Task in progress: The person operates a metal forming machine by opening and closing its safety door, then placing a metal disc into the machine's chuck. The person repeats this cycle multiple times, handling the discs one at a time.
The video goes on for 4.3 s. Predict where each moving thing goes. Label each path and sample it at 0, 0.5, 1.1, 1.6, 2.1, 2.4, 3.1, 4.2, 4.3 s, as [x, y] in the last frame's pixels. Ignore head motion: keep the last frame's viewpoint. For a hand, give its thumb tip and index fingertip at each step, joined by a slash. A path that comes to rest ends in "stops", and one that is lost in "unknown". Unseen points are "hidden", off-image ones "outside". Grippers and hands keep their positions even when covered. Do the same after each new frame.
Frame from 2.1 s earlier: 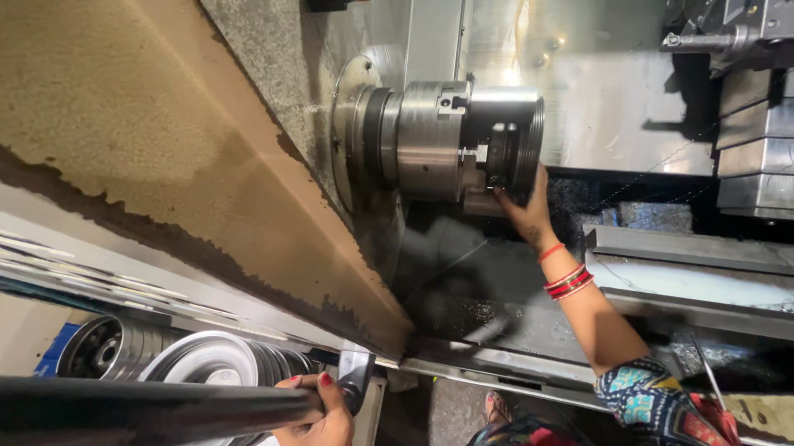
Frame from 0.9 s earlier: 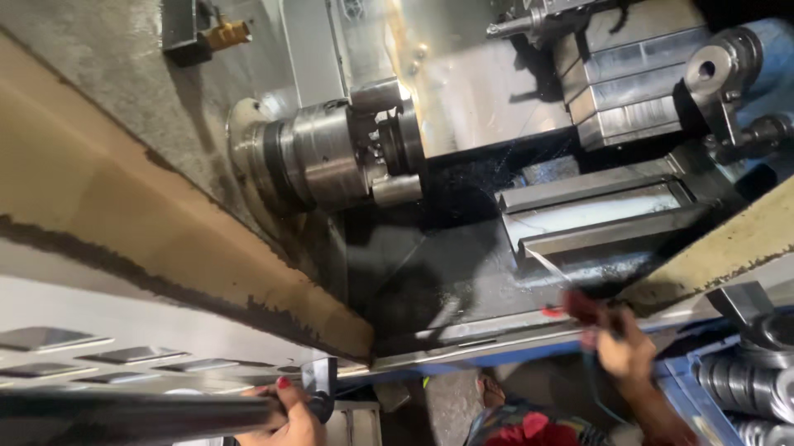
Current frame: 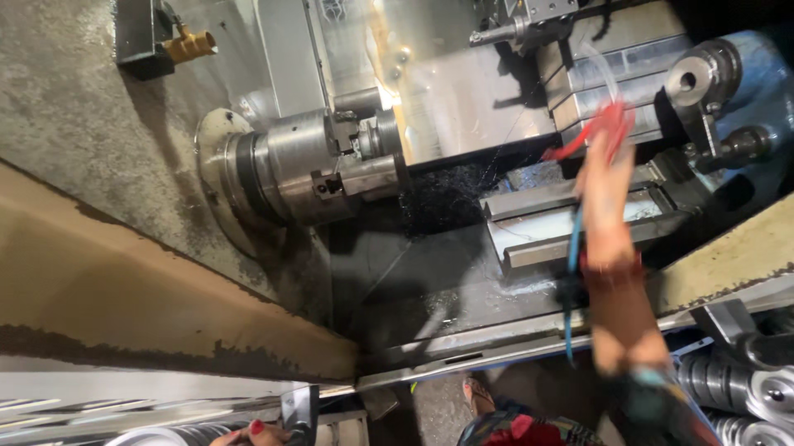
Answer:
red air blow gun: [604, 128] [475, 160] [462, 197] [510, 178] [566, 49] [498, 156] [516, 125] [601, 96] [449, 226]
sliding safety door with windows: [136, 372] [138, 373] [58, 340] [50, 335] [43, 330] [38, 328] [44, 323] [29, 331] [27, 324]
left hand: [250, 402]/[236, 411] [253, 403]/[235, 411] [257, 393]/[237, 403] [260, 385]/[243, 394] [261, 385]/[240, 395] [263, 383]/[244, 392] [266, 376]/[249, 385] [248, 385]/[231, 394] [252, 379]/[232, 386]
right hand: [598, 133]/[599, 129] [485, 165]/[486, 154] [464, 201]/[465, 178] [496, 164]/[511, 178] [548, 71]/[555, 36] [505, 167]/[504, 149] [514, 129]/[529, 116] [603, 103]/[586, 134] [455, 227]/[457, 228]

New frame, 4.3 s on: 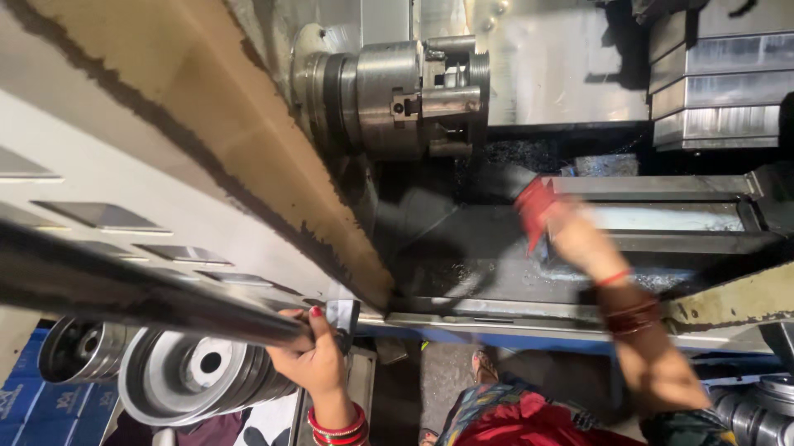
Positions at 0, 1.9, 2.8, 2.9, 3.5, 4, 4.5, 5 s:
red air blow gun: [537, 208] [640, 320] stops
sliding safety door with windows: [139, 211] [311, 160] [402, 134] [410, 129] [406, 165] [409, 158] [419, 154] [422, 148]
plain sliding door with black handle: [751, 300] [751, 300] outside outside outside outside outside outside
left hand: [316, 311]/[298, 313] [534, 322]/[518, 332] [650, 318]/[628, 326] [663, 319]/[640, 327] [682, 319]/[660, 324] [672, 308]/[658, 319] [682, 308]/[670, 318] [680, 305]/[668, 313]
right hand: [540, 211]/[541, 213] outside outside outside outside [779, 313]/outside [790, 313]/outside outside

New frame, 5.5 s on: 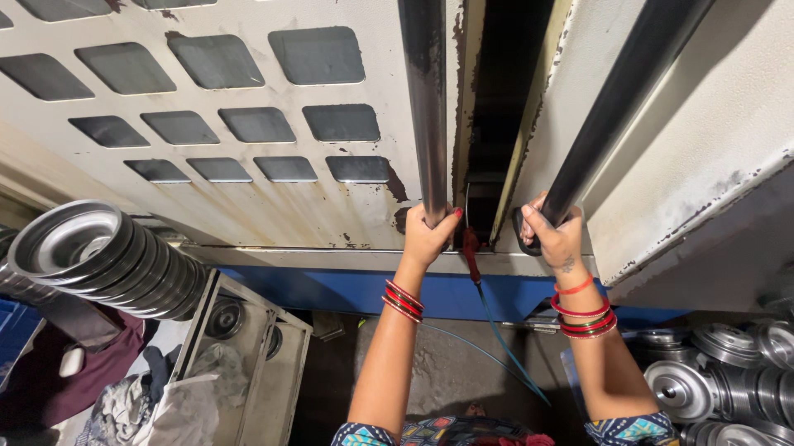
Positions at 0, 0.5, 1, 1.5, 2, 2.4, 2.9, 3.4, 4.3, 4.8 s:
sliding safety door with windows: [295, 105] [302, 102] [299, 100] [290, 99] [306, 100] [317, 98] [316, 108] [192, 253] stops
left hand: [458, 211]/[452, 217] [464, 209]/[456, 215] [460, 206]/[454, 213] [452, 204]/[446, 211] [469, 205]/[464, 211] [479, 208]/[471, 210] [470, 239]/[449, 213] outside outside outside

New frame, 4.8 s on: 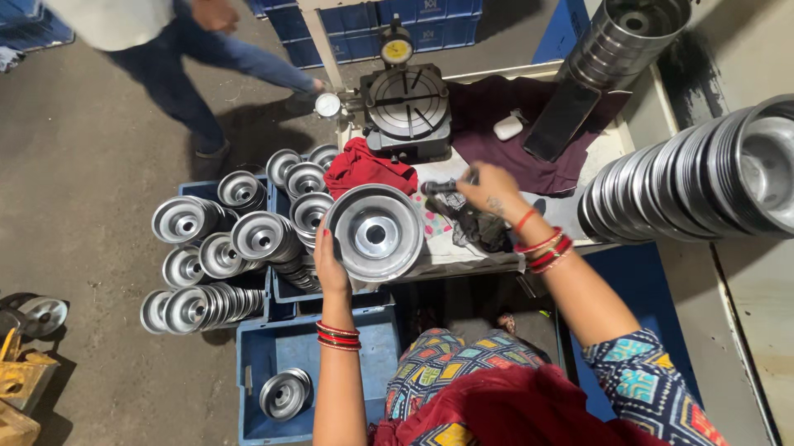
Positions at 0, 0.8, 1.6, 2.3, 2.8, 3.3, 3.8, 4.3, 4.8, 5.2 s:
steel plug gauge: [449, 186] [366, 220] [354, 218] [334, 213] [352, 144] [355, 202] [330, 204] [371, 177] [465, 158] [446, 199]
left hand: [327, 231]/[331, 212] [328, 226]/[334, 206] [328, 220]/[332, 202] [327, 216]/[330, 199] [328, 212]/[331, 195] [330, 211]/[332, 194] [330, 211]/[334, 195] [330, 211]/[334, 196] [332, 214]/[336, 199] [356, 196]/[347, 173]
right hand: [450, 184]/[459, 182] [365, 211]/[370, 200] [357, 214]/[365, 202] [342, 212]/[347, 198] [375, 132]/[360, 139] [386, 211]/[373, 192] [351, 207]/[355, 184] [421, 164]/[425, 150] [484, 161]/[499, 158] [458, 217]/[457, 199]

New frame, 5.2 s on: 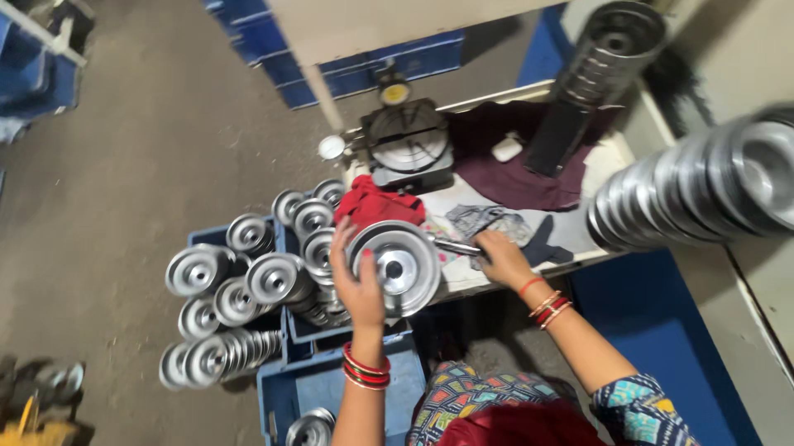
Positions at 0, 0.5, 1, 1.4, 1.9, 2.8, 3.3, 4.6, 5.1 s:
steel plug gauge: [459, 247] [550, 301] hidden hidden hidden hidden hidden hidden hidden
left hand: [369, 254]/[358, 231] outside outside outside outside outside outside outside outside
right hand: [470, 255]/[467, 237] outside unknown

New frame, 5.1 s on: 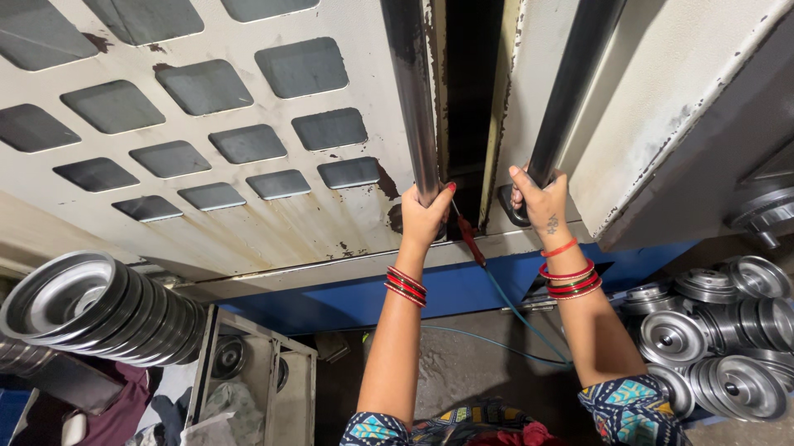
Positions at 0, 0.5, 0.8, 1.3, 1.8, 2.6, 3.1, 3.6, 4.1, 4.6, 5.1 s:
right hand: [507, 157]/[514, 170] [506, 160]/[513, 172] [504, 160]/[511, 171] [502, 162]/[511, 173] [502, 161]/[509, 173] [504, 163]/[513, 175] [507, 162]/[515, 175] [509, 163]/[518, 175] [519, 168]/[528, 177] stops

